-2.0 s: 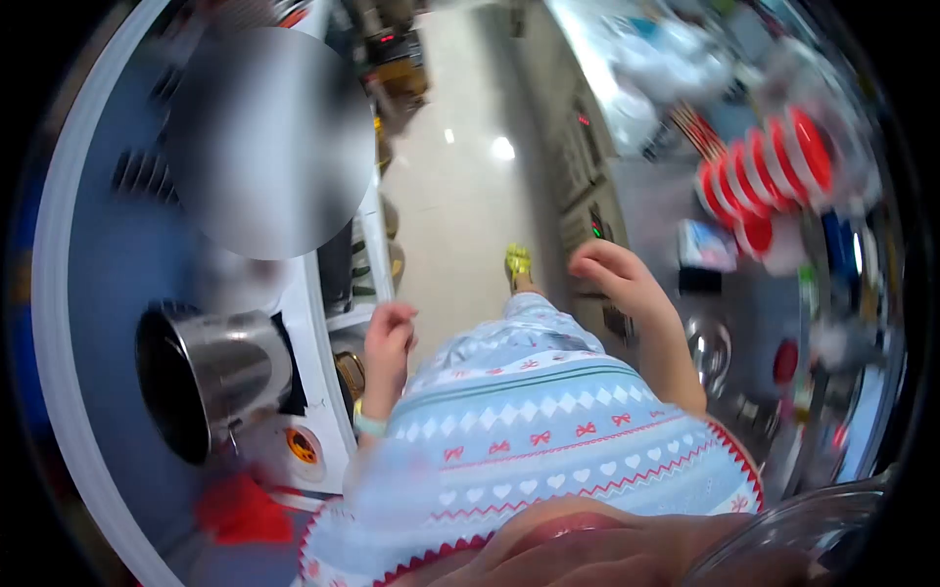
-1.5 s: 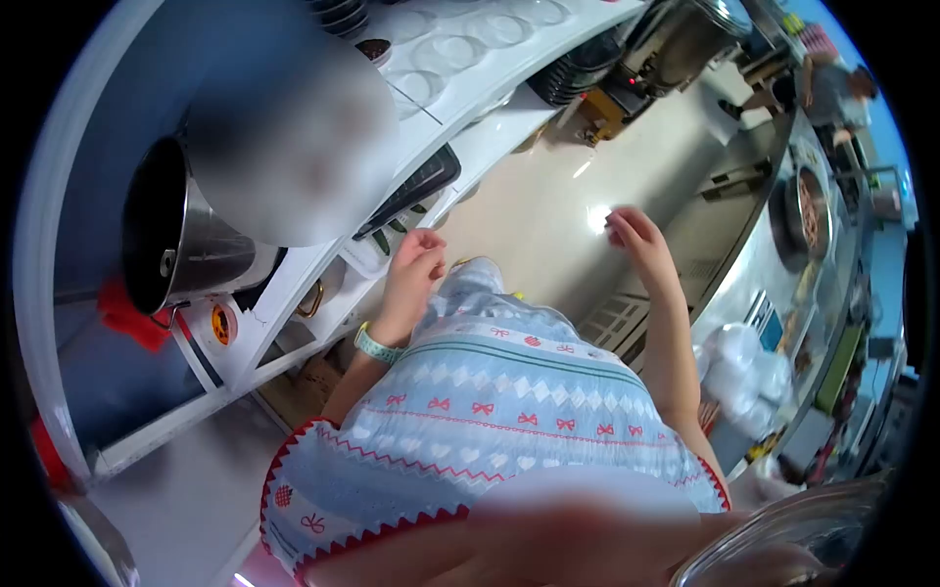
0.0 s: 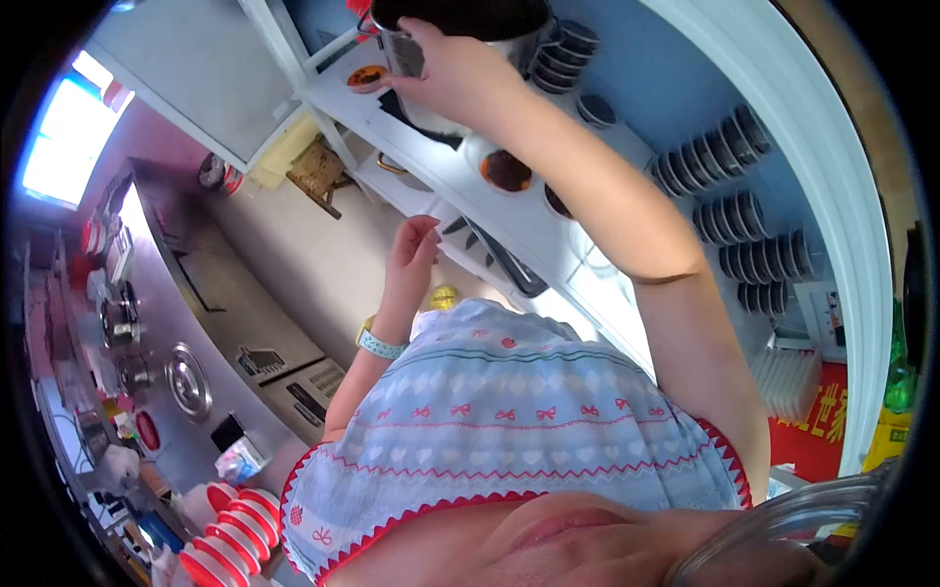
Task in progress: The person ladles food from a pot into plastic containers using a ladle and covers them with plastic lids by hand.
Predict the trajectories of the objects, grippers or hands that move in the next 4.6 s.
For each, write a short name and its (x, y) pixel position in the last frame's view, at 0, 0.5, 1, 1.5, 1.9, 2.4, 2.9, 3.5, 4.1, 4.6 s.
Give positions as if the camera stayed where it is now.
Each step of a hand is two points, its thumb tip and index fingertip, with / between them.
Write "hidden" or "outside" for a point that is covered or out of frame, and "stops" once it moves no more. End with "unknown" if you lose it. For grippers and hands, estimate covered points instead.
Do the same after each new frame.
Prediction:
long metal ladle: hidden outside outside (447, 2) (482, 12) (518, 24) (498, 9) (548, 36) (558, 31) (527, 33)
left hand: (432, 232)/(438, 225) (392, 185)/(400, 182) (395, 181)/(403, 179) (389, 177)/(397, 175) (393, 173)/(400, 171) (396, 173)/(402, 171) (398, 178)/(404, 176) (400, 180)/(406, 179) (407, 183)/(414, 182) (417, 186)/(425, 185)
right hand: (395, 86)/(413, 28) outside outside (434, 6)/(444, 17) (472, 4)/(470, 18) outside/(532, 22) outside/(516, 22) (609, 22)/(580, 34) (632, 16)/(600, 33) (634, 20)/(601, 35)

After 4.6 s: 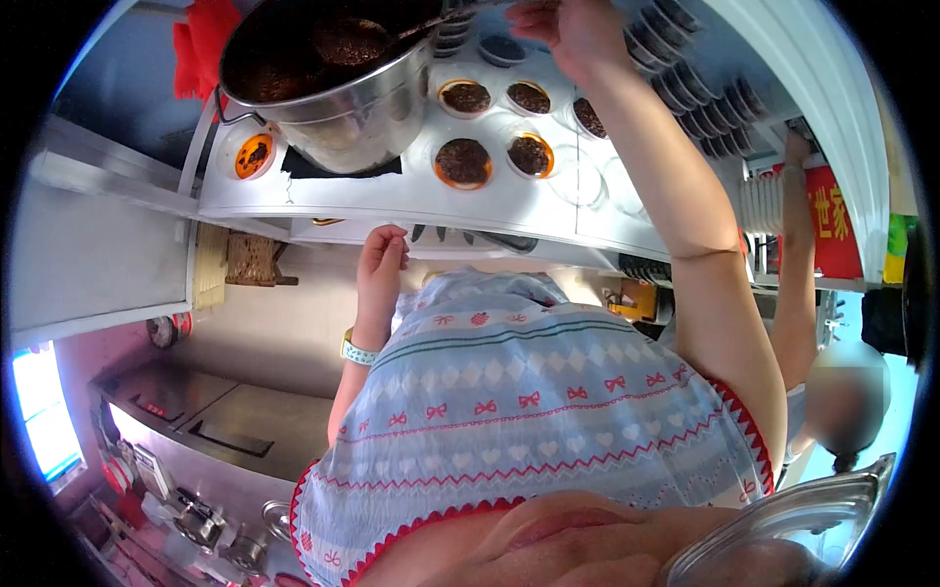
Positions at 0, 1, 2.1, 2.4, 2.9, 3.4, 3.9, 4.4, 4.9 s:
long metal ladle: (438, 21) (657, 223) (637, 212) (636, 209) (638, 203) (643, 202) (668, 206) (568, 26) (304, 32)
left hand: (398, 240)/(405, 234) (567, 226)/(564, 211) (590, 188)/(585, 189) (589, 186)/(587, 189) (588, 187)/(587, 192) (587, 185)/(585, 190) (592, 224)/(591, 227) (474, 229)/(479, 244) (348, 257)/(365, 268)
right hand: outside (709, 259)/(682, 253) (639, 271)/(641, 259) (636, 267)/(638, 254) (639, 263)/(641, 251) (646, 262)/(646, 251) (705, 258)/(690, 244) (661, 64)/(625, 49) (288, 45)/(295, 40)

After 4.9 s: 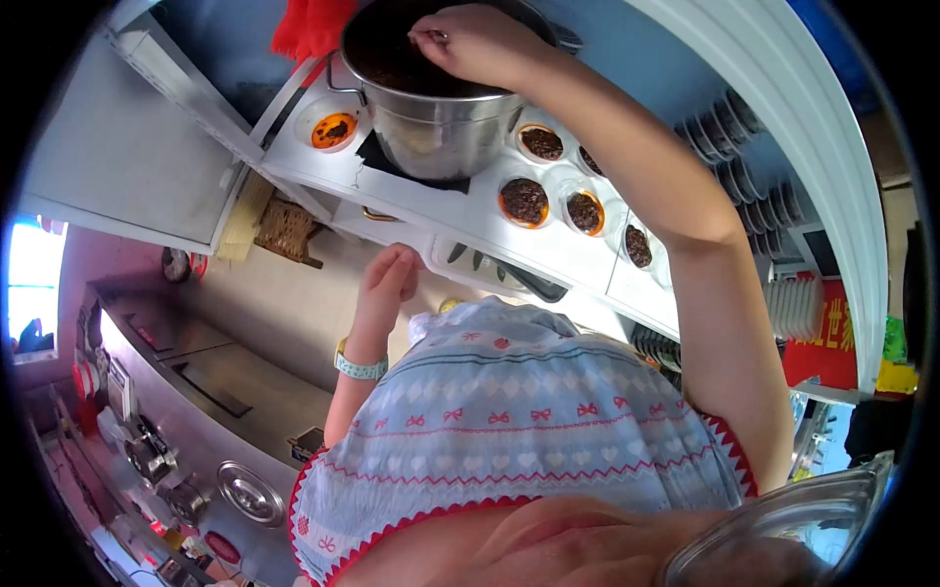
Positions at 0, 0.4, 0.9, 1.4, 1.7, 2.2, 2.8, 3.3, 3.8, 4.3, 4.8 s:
long metal ladle: (438, 37) (480, 60) (570, 73) (592, 71) (598, 66) (613, 64) (669, 102) (738, 256) (729, 267) (728, 268) (742, 267)
left hand: (406, 252)/(418, 267) (406, 246)/(418, 262) (427, 239)/(433, 256) (445, 239)/(452, 256) (457, 243)/(462, 261) (467, 245)/(473, 262) (506, 254)/(508, 270) (610, 297)/(606, 312) (636, 324)/(635, 336) (642, 327)/(641, 338) (647, 327)/(645, 338)
right hand: (422, 43)/(427, 41) (453, 71)/(447, 69) (609, 50)/(582, 65) (636, 55)/(619, 71) (644, 50)/(623, 67) (659, 51)/(638, 65) (765, 142)/(747, 140) (768, 276)/(755, 271) (730, 295)/(730, 291) (724, 303)/(726, 295) (738, 295)/(741, 290)

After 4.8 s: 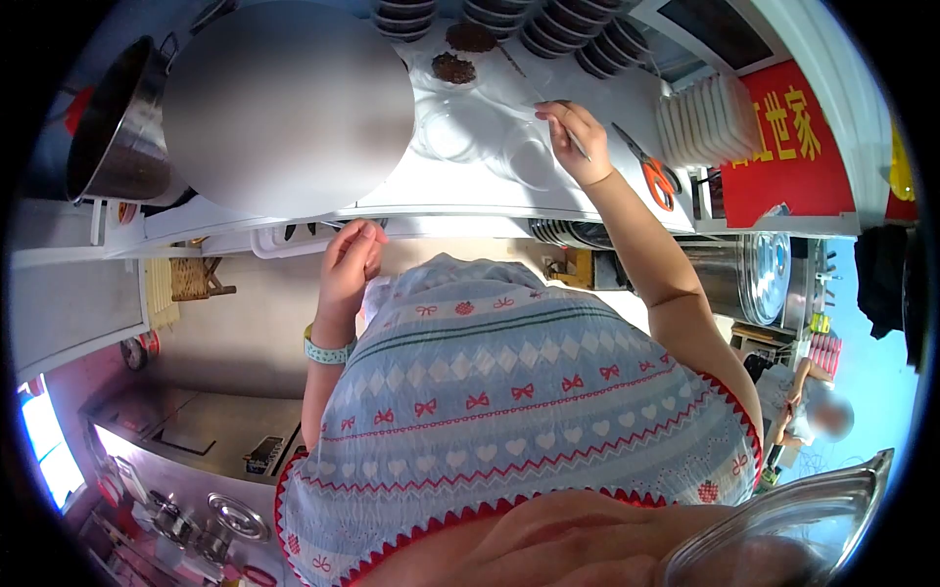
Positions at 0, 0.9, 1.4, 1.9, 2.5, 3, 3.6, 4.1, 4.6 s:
long metal ladle: (524, 76) (500, 84) (507, 74) (506, 79) (497, 77) (480, 87) (510, 77) (552, 80) (506, 163)
left hand: (369, 228)/(380, 242) (354, 236)/(366, 250) (348, 243)/(360, 256) (380, 213)/(400, 218) (391, 150)/(397, 131) (397, 52)/(433, 66) (402, 53)/(431, 77) (355, 93)/(397, 92) (430, 179)/(432, 170)
right hand: (547, 118)/(539, 108) (534, 112)/(527, 111) (545, 93)/(533, 93) (533, 104)/(529, 101) (516, 101)/(513, 97) (484, 105)/(483, 100) (557, 74)/(537, 79) (616, 98)/(593, 96) (539, 226)/(531, 213)

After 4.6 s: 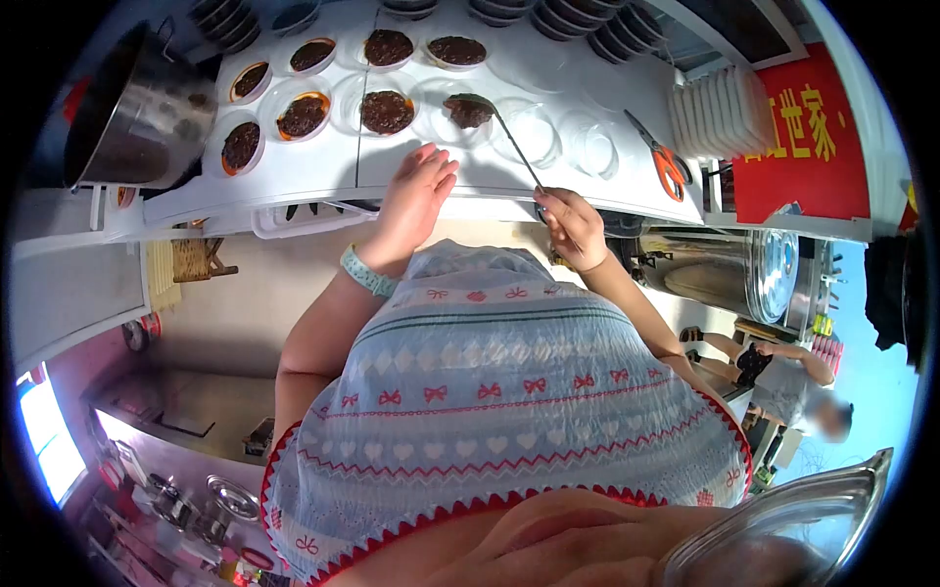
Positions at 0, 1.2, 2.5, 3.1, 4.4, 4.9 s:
long metal ladle: (513, 144) (411, 25) (53, 165) (100, 113) (539, 121) (526, 136)
left hand: (433, 159)/(436, 149) (219, 233)/(220, 211) (131, 210)/(111, 190) (128, 219)/(121, 214) (422, 163)/(428, 158) (450, 139)/(449, 146)
right hand: (545, 210)/(537, 197) (533, 41)/(496, 37) unknown

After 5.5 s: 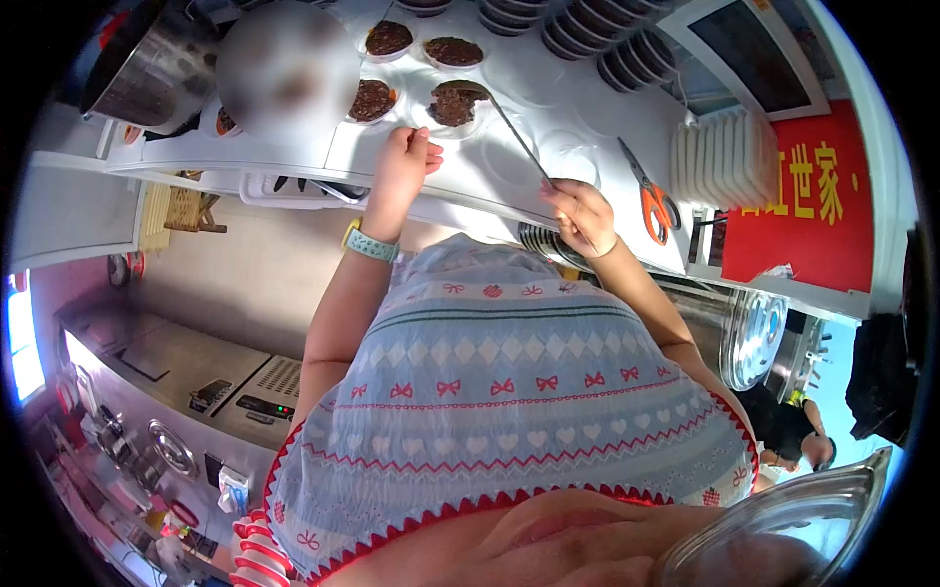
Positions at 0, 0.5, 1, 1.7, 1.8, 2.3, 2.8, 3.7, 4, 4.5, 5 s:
long metal ladle: (514, 135) (511, 122) (506, 134) (516, 119) (515, 129) (526, 101) (555, 111) (562, 106) (552, 98) outside (117, 31)
left hand: (425, 130)/(427, 138) (423, 132)/(427, 142) (422, 129)/(428, 138) (426, 123)/(430, 131) (427, 123)/(431, 132) (429, 141)/(429, 152) (441, 164)/(429, 173) (416, 187)/(404, 201) (383, 207)/(378, 221) (159, 150)/(147, 148) (139, 118)/(115, 120)
right hand: (553, 206)/(545, 192) (553, 190)/(547, 177) (543, 189)/(534, 175) (552, 180)/(545, 166) (554, 182)/(547, 168) (573, 155)/(562, 145) (623, 140)/(600, 134) (635, 128)/(612, 126) (629, 123)/(607, 118) outside unknown

